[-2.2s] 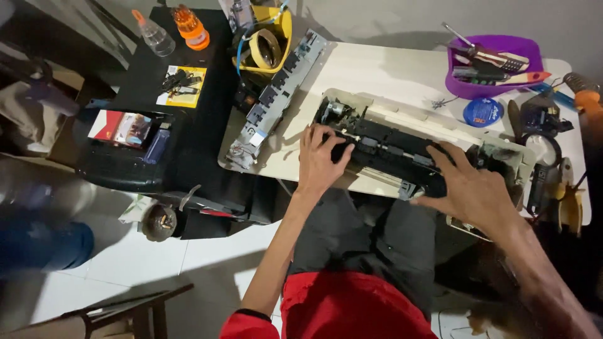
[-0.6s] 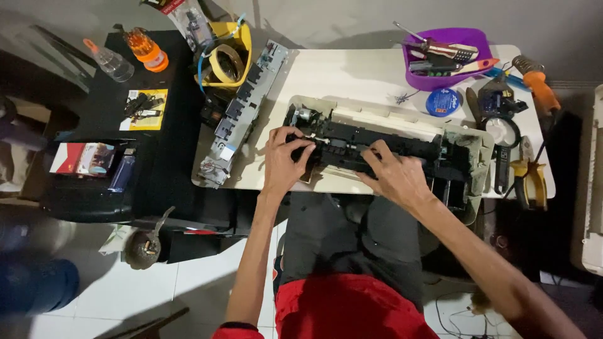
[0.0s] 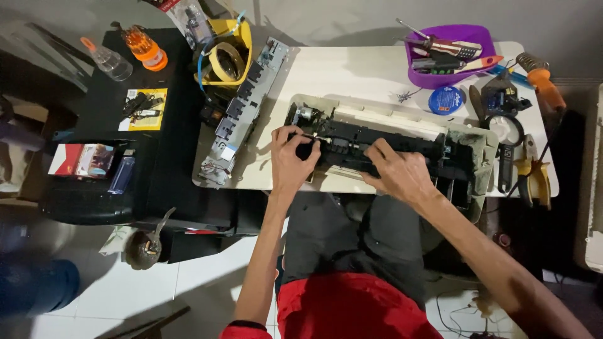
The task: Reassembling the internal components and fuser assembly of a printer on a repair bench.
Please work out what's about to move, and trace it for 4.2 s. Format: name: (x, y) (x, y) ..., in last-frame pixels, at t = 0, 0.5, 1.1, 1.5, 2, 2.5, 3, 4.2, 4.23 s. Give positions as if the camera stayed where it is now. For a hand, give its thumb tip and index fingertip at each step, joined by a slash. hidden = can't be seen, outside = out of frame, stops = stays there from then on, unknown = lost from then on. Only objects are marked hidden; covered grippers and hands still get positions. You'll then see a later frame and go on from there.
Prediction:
left hand: (317, 142)/(309, 146) (288, 132)/(290, 126) (281, 133)/(283, 127) (302, 138)/(294, 131) (305, 138)/(295, 133) (304, 140)/(296, 130) (266, 140)/(277, 129) (304, 145)/(293, 137) (303, 145)/(294, 137)
right hand: (362, 167)/(372, 157) (362, 169)/(371, 156) (326, 153)/(327, 142) (321, 147)/(327, 146) (322, 152)/(327, 153) (330, 170)/(320, 151) (329, 153)/(323, 142) (322, 148)/(325, 138) (321, 149)/(323, 138)

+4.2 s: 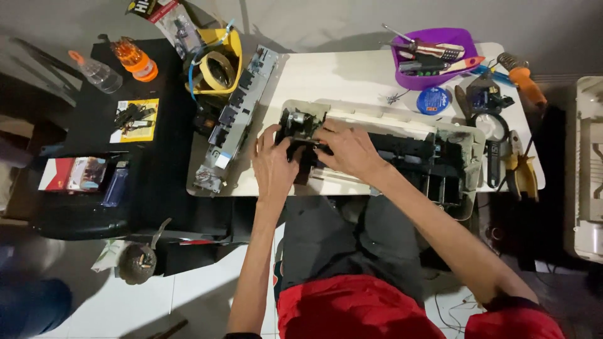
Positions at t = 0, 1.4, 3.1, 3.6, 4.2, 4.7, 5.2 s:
beige printer chassis with black roller assembly: (382, 153) (374, 155) (381, 153) (369, 142) (383, 144) (368, 145) (365, 143)
amber-handled screwdriver: hidden hidden hidden hidden hidden (407, 98) (396, 106)
left hand: (298, 150)/(289, 143) (308, 142)/(300, 144) (310, 139)/(300, 135) (310, 130)/(300, 126) (305, 135)/(303, 132) (303, 137)/(296, 140) (302, 135)/(295, 130)
right hand: (317, 153)/(318, 143) (461, 106)/(467, 105) unknown

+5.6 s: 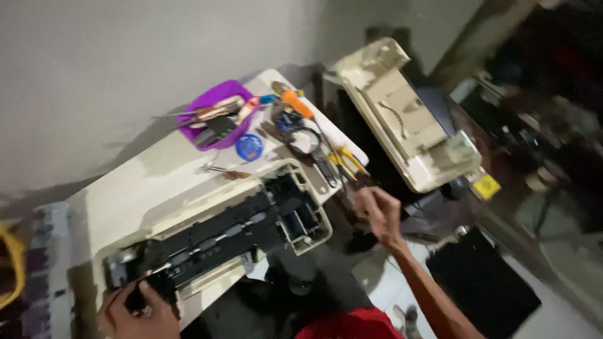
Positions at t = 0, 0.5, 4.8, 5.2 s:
beige printer chassis with black roller assembly: (217, 240) (222, 239) (227, 233) (227, 233)
left hand: (141, 278)/(134, 285) (139, 284)/(132, 290) outside outside
right hand: (363, 189)/(358, 202) (332, 116)/(324, 107) (289, 318)/(285, 318) (287, 330)/(282, 328)

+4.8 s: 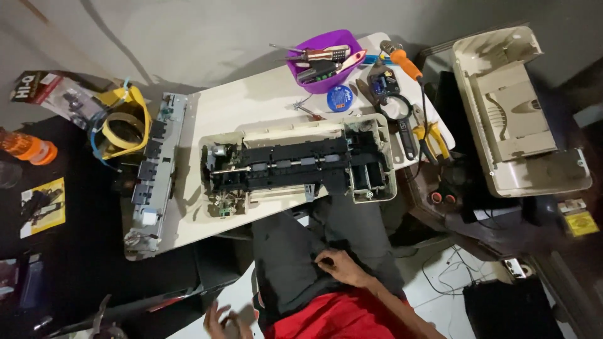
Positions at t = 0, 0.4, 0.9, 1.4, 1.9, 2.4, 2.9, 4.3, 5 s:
left hand: (238, 313)/(215, 302) (224, 236)/(221, 228) (231, 192)/(227, 182) (227, 188)/(226, 183) (226, 189)/(218, 179) (234, 188)/(217, 173) (229, 179)/(228, 170) (229, 183)/(227, 173) (223, 183)/(223, 173)
right hand: (319, 265)/(315, 264) (318, 269)/(313, 267) (313, 273)/(307, 270) (326, 204)/(317, 148) (332, 200)/(312, 142) (325, 205)/(312, 144) (325, 206)/(311, 146) (329, 200)/(316, 150) (328, 202)/(318, 151)

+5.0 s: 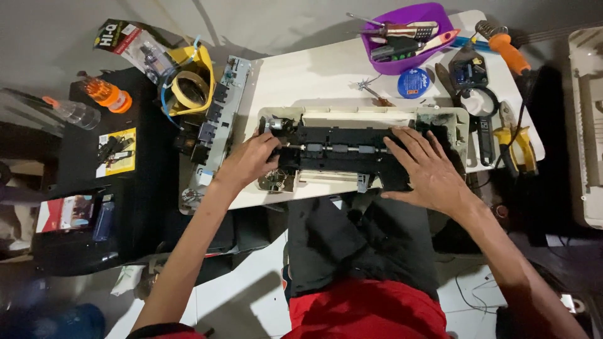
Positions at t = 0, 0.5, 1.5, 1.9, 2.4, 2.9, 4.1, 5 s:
left hand: (277, 158)/(277, 149) (276, 158)/(276, 148) (248, 168)/(248, 159) (258, 169)/(256, 163) (254, 168)/(255, 162) (254, 168)/(254, 163) (254, 167)/(255, 161) (253, 173)/(250, 165)
right hand: (383, 197)/(383, 142) (364, 182)/(366, 137) (291, 165)/(299, 167) (292, 166)/(299, 164) (291, 166)/(298, 163) (291, 154)/(276, 157) (262, 163)/(274, 162) (338, 169)/(344, 148)

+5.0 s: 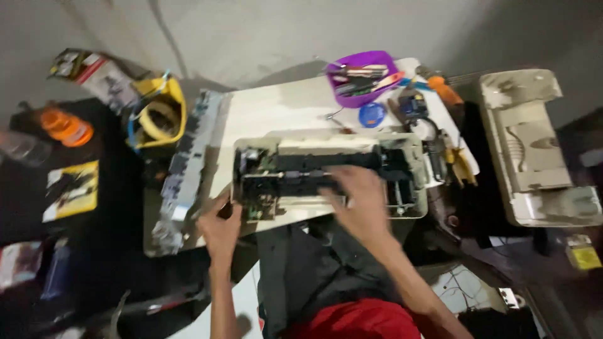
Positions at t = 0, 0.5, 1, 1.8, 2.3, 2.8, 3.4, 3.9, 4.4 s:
beige printer chassis with black roller assembly: (328, 176) (331, 178) (295, 193) (270, 188) (279, 176) stops
left hand: (233, 202)/(228, 195) (237, 205)/(232, 192) (237, 283)/(218, 275) (251, 278)/(226, 279) (258, 285)/(237, 270) (259, 271)/(252, 243) (257, 269)/(253, 259) stops
right hand: (322, 191)/(327, 171) (428, 212)/(425, 192) (391, 150)/(380, 142) (348, 130)/(343, 120) (293, 235)/(287, 227) (264, 258)/(264, 254) (266, 257)/(267, 251) (269, 261)/(270, 257) (266, 254)/(267, 254)

